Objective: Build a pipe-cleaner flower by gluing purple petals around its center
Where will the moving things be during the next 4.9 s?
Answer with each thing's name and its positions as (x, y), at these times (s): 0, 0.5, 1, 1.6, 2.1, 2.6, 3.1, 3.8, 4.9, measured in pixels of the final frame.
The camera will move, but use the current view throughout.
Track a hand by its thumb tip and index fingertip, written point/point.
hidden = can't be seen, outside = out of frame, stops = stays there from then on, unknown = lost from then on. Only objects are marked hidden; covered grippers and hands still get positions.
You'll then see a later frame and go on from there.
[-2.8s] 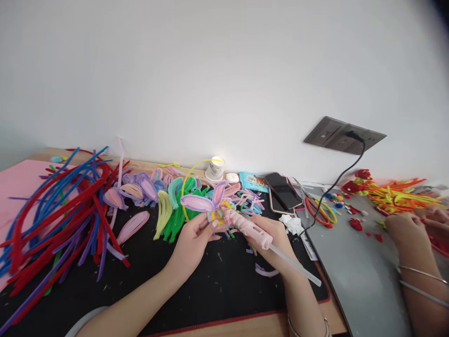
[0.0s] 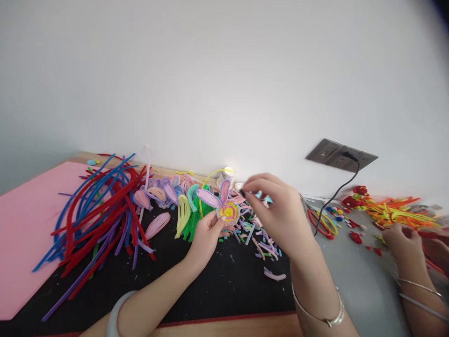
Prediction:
purple pipe-cleaner flower with yellow center: (227, 210) (224, 190) (224, 191) (228, 211) (236, 220) stops
purple and pink pipe-cleaner petal: hidden hidden (162, 185) (261, 199) (253, 205) stops
left hand: (228, 217)/(230, 215) (223, 211)/(221, 209) (227, 216)/(225, 215) (231, 218)/(231, 217) (238, 227)/(237, 224) stops
right hand: (251, 192)/(242, 196) (163, 184)/(159, 186) (165, 185)/(163, 183) (259, 199)/(261, 197) (249, 207)/(252, 205) (247, 207)/(254, 209) (247, 206)/(256, 210) (246, 207)/(246, 211) (246, 207)/(245, 209)

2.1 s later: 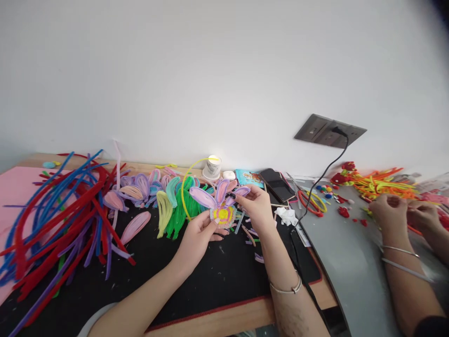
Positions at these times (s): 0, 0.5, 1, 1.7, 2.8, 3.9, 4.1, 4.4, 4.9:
right hand: (234, 196)/(238, 193) (232, 196)/(240, 197) (232, 195)/(242, 198) (231, 197)/(232, 200) (231, 196)/(231, 198) (235, 195)/(235, 198) (234, 194)/(234, 197) (234, 194)/(235, 200) (235, 195)/(239, 203)

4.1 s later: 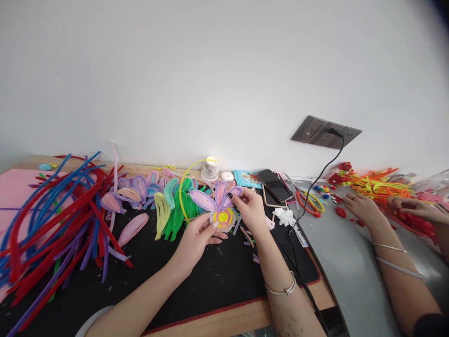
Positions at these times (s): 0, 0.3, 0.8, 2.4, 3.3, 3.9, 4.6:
purple pipe-cleaner flower with yellow center: (222, 214) (221, 213) (220, 213) hidden (209, 204) (210, 207) (211, 208)
purple and pink pipe-cleaner petal: (235, 194) (235, 194) (234, 194) hidden (221, 188) (222, 191) (221, 192)
purple and peach pipe-cleaner petal: hidden hidden hidden (144, 184) (240, 202) (236, 202) (234, 207)
right hand: (232, 195)/(232, 198) (232, 195)/(233, 201) (232, 196)/(236, 204) (161, 185)/(151, 186) (246, 203)/(238, 202) (239, 199)/(233, 194) (235, 205)/(235, 202)

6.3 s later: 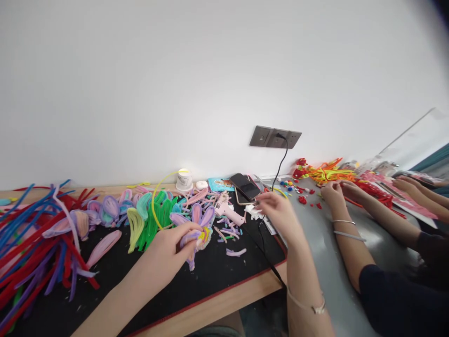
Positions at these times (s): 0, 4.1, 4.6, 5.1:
purple and peach pipe-cleaner petal: (190, 243) (131, 243) (133, 239) (153, 240)
scissors with red and yellow handles: (276, 192) hidden (229, 246) (297, 240)
left hand: (197, 239)/(202, 234) (143, 235)/(143, 237) (148, 231)/(147, 228) (165, 235)/(167, 238)

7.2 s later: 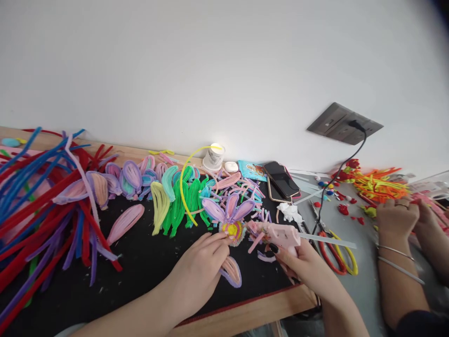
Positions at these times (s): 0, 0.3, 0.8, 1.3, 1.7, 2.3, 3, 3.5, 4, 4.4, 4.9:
pink hot glue gun: (279, 235) (273, 232) (271, 230) (268, 231) (301, 228) (297, 225) (292, 232) (302, 242) stops
purple and peach pipe-cleaner petal: (232, 271) (232, 271) (232, 271) (231, 272) (231, 271) (230, 269) (229, 270) (234, 292) (264, 224) (238, 232) (238, 233)
left hand: (209, 266)/(234, 258) (211, 266)/(234, 257) (210, 265)/(235, 254) (210, 266)/(235, 252) (209, 266)/(236, 252) (208, 265)/(236, 250) (208, 265)/(236, 254) (222, 278)/(230, 283) (230, 268)/(241, 253) (228, 268)/(241, 254) (228, 268)/(227, 265)
right hand: (273, 247)/(273, 245) (267, 241)/(275, 253) (264, 239)/(270, 250) (264, 242)/(271, 255) (294, 240)/(288, 241) (299, 238)/(292, 225) (301, 246)/(295, 230) (243, 297)/(233, 276) (261, 224)/(260, 219) (255, 221)/(252, 227) (249, 232)/(253, 238)

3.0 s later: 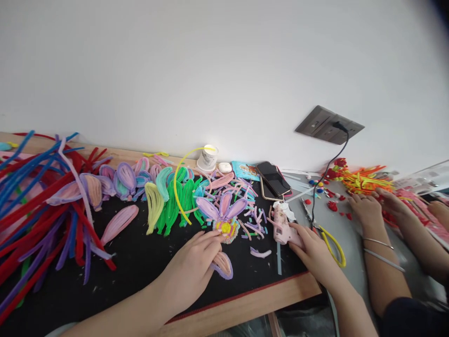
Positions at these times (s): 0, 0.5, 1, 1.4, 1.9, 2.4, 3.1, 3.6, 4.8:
purple and peach pipe-cleaner petal: (222, 265) (226, 284) (256, 220) (230, 228) (231, 230) (226, 247) (225, 245) (229, 251) (227, 248)
left hand: (202, 262)/(229, 250) (216, 273)/(223, 277) (222, 263)/(233, 249) (221, 263)/(233, 249) (221, 263)/(220, 260) (211, 248)/(216, 250) (215, 248)/(216, 250) (223, 260)/(224, 255) (220, 253)/(220, 251)
right hand: (292, 241)/(287, 226) (234, 288)/(225, 268) (252, 220)/(251, 215) (246, 218)/(244, 224) (241, 228)/(246, 234) (242, 221)/(244, 224) (260, 216)/(258, 207) (240, 268)/(237, 249) (289, 225)/(280, 215)

